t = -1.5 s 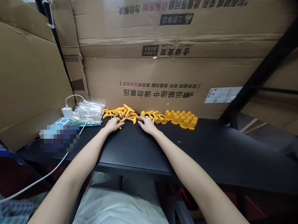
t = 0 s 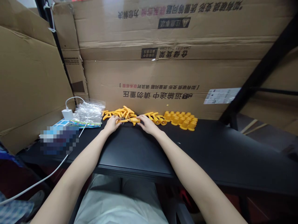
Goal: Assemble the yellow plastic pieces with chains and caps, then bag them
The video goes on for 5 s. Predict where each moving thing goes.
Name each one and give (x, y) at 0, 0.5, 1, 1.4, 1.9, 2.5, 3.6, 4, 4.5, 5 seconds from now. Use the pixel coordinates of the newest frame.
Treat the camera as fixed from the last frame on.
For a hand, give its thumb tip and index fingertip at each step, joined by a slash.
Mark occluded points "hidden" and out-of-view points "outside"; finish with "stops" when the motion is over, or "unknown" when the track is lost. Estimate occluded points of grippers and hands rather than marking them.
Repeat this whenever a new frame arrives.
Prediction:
yellow T-shaped handle with metal spiral: (119, 121) (121, 119) (121, 119) (122, 119) (121, 119) (121, 119) (122, 118) (146, 105) (144, 114) (144, 114)
yellow plastic cap sleeve: (135, 120) (133, 119) (133, 119) (134, 118) (134, 117) (134, 118) (133, 118) (155, 113) (149, 121) hidden
left hand: (121, 123)/(121, 121) (122, 120)/(123, 117) (123, 121)/(123, 118) (123, 120)/(124, 117) (124, 119)/(123, 117) (125, 119)/(123, 117) (126, 120)/(125, 116) (126, 120)/(125, 112) (125, 121)/(126, 117) (125, 121)/(126, 118)
right hand: (138, 123)/(134, 118) (136, 121)/(133, 115) (137, 118)/(135, 116) (137, 116)/(138, 121) (135, 119)/(135, 115) (136, 115)/(136, 122) (136, 115)/(136, 120) (149, 111)/(152, 110) (146, 122)/(144, 118) (145, 120)/(146, 114)

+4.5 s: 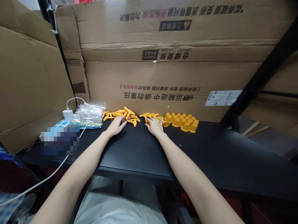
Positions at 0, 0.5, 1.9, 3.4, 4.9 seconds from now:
yellow T-shaped handle with metal spiral: hidden (107, 114) (107, 114) (118, 118) (120, 120)
yellow plastic cap sleeve: hidden hidden (147, 114) (138, 121) (133, 120)
left hand: (126, 122)/(126, 118) (126, 123)/(127, 119) (110, 122)/(110, 115) (120, 121)/(122, 119) (124, 123)/(122, 118)
right hand: (147, 124)/(145, 119) (146, 122)/(147, 115) (144, 120)/(142, 115) (139, 124)/(136, 119) (135, 121)/(136, 118)

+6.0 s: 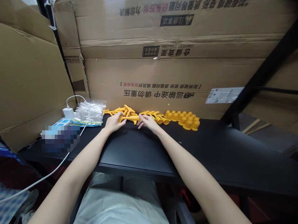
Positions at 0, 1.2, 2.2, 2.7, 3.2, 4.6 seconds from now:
yellow T-shaped handle with metal spiral: (122, 118) (122, 119) (147, 109) (140, 114) stops
yellow plastic cap sleeve: (134, 118) (135, 119) (154, 115) (144, 119) stops
left hand: (125, 121)/(123, 116) (125, 121)/(124, 117) (125, 119)/(124, 110) (125, 120)/(125, 114) (125, 120)/(125, 115) (113, 116)/(117, 114)
right hand: (137, 114)/(138, 120) (137, 112)/(138, 123) (150, 114)/(151, 112) (143, 120)/(141, 118) (161, 113)/(163, 108) (163, 110)/(165, 106)

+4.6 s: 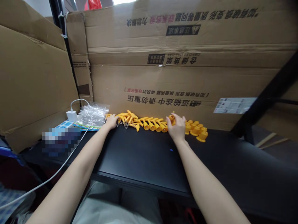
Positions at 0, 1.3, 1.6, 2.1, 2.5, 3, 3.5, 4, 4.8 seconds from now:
yellow T-shaped handle with metal spiral: (130, 113) (131, 114) (129, 108) (122, 124) (122, 127) (123, 127) (123, 125) stops
yellow plastic cap sleeve: (172, 118) (139, 130) (139, 132) (140, 128) (142, 128) (140, 128) (140, 125) (140, 125) (138, 122)
left hand: (116, 121)/(120, 119) (132, 119)/(135, 122) (130, 109)/(131, 110) (122, 126)/(123, 123) (123, 128)/(124, 125) (125, 129)/(126, 125) (124, 127)/(126, 123) (125, 127)/(127, 123) (126, 126)/(126, 122)
right hand: (167, 118)/(169, 114) (137, 135)/(136, 128) (137, 134)/(137, 131) (139, 131)/(139, 127) (143, 130)/(142, 126) (141, 130)/(139, 126) (140, 129)/(140, 122) (142, 119)/(144, 128) (140, 124)/(140, 120)

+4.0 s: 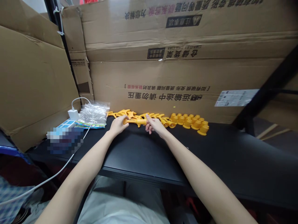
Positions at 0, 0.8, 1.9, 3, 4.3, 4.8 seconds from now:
right hand: (144, 114)/(146, 124) (141, 120)/(142, 116) (141, 121)/(142, 118) (143, 121)/(142, 120) (141, 118)/(140, 123) (142, 121)/(140, 119)

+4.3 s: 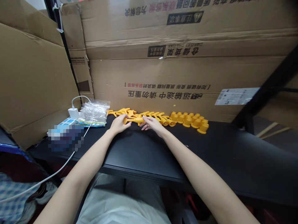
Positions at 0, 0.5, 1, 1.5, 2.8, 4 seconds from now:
yellow T-shaped handle with metal spiral: (126, 121) (126, 121) (127, 119) (158, 107) (165, 114) (165, 114)
yellow plastic cap sleeve: (139, 120) (139, 120) (139, 119) (166, 114) (171, 119) hidden
yellow plastic cap sleeve: hidden hidden hidden hidden (181, 118) (183, 106)
left hand: (130, 123)/(129, 119) (130, 122)/(129, 119) (132, 123)/(130, 115) (130, 121)/(130, 112) (129, 124)/(130, 118) (129, 124)/(130, 123)
right hand: (141, 116)/(140, 121) (142, 119)/(140, 117) (143, 117)/(142, 117) (162, 114)/(165, 110) (167, 118)/(167, 117) (171, 114)/(176, 105)

